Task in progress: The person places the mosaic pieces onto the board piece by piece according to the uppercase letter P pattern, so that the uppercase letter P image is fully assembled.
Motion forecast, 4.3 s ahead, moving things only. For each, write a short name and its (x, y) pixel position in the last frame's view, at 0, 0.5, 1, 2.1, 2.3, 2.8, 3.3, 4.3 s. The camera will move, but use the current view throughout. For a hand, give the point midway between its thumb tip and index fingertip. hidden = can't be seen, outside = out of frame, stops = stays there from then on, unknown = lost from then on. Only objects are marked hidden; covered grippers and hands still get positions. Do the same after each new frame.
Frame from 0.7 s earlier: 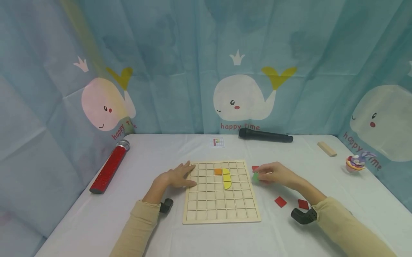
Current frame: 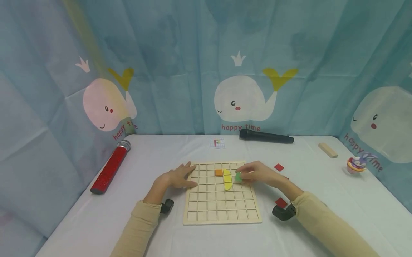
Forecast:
green square tile: (238, 177) (227, 178) (220, 181) (220, 186) stops
right hand: (234, 176) (223, 176) (216, 179) (214, 183) (213, 182) (213, 180) (227, 172) (258, 178)

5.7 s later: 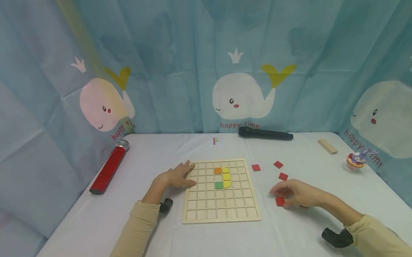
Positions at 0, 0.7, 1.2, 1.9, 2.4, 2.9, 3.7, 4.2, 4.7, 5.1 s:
red square tile: (280, 201) (278, 199) (279, 191) (258, 174) (241, 171) (227, 170) (216, 170) (211, 171) stops
right hand: (273, 202) (272, 201) (271, 196) (255, 175) (238, 171) (224, 170) (213, 169) (208, 170) stops

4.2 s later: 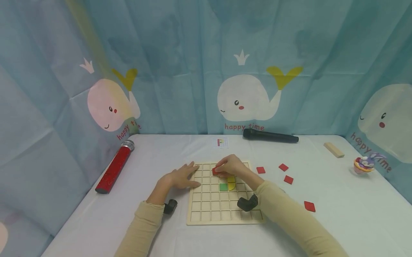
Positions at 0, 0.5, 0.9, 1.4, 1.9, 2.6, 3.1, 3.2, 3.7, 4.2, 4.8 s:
right hand: (212, 171) (212, 171) (212, 169) (222, 163) (244, 166) (272, 181) (289, 197) (291, 200) (300, 207) (301, 204) (303, 201)

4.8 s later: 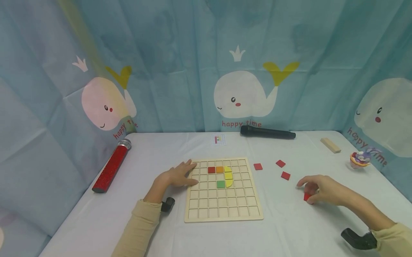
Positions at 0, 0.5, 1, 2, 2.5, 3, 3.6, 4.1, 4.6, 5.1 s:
red square tile: (307, 196) (308, 196) (292, 184) (252, 173) (240, 171) (229, 171) (219, 173) (214, 176) stops
right hand: (300, 197) (299, 197) (283, 186) (248, 175) (235, 173) (225, 172) (215, 173) (209, 175) stops

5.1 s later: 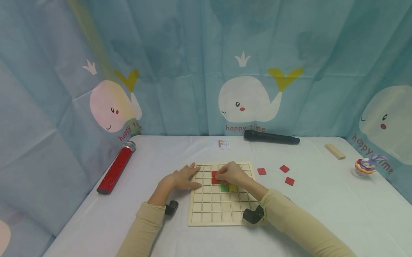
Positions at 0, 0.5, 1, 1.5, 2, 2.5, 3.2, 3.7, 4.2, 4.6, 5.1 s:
right hand: (211, 179) (211, 178) (212, 176) (213, 172) (229, 168) (252, 165) (275, 166) (282, 170) (284, 180) (287, 183) (289, 183)

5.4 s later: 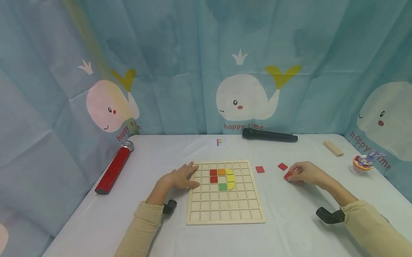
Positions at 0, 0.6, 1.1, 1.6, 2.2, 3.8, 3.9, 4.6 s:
red square tile: (288, 176) (279, 172) (267, 171) (253, 170) (242, 172) (220, 185) (218, 185) (215, 187)
right hand: (286, 179) (276, 173) (264, 171) (251, 170) (239, 173) (216, 184) (215, 184) (212, 186)

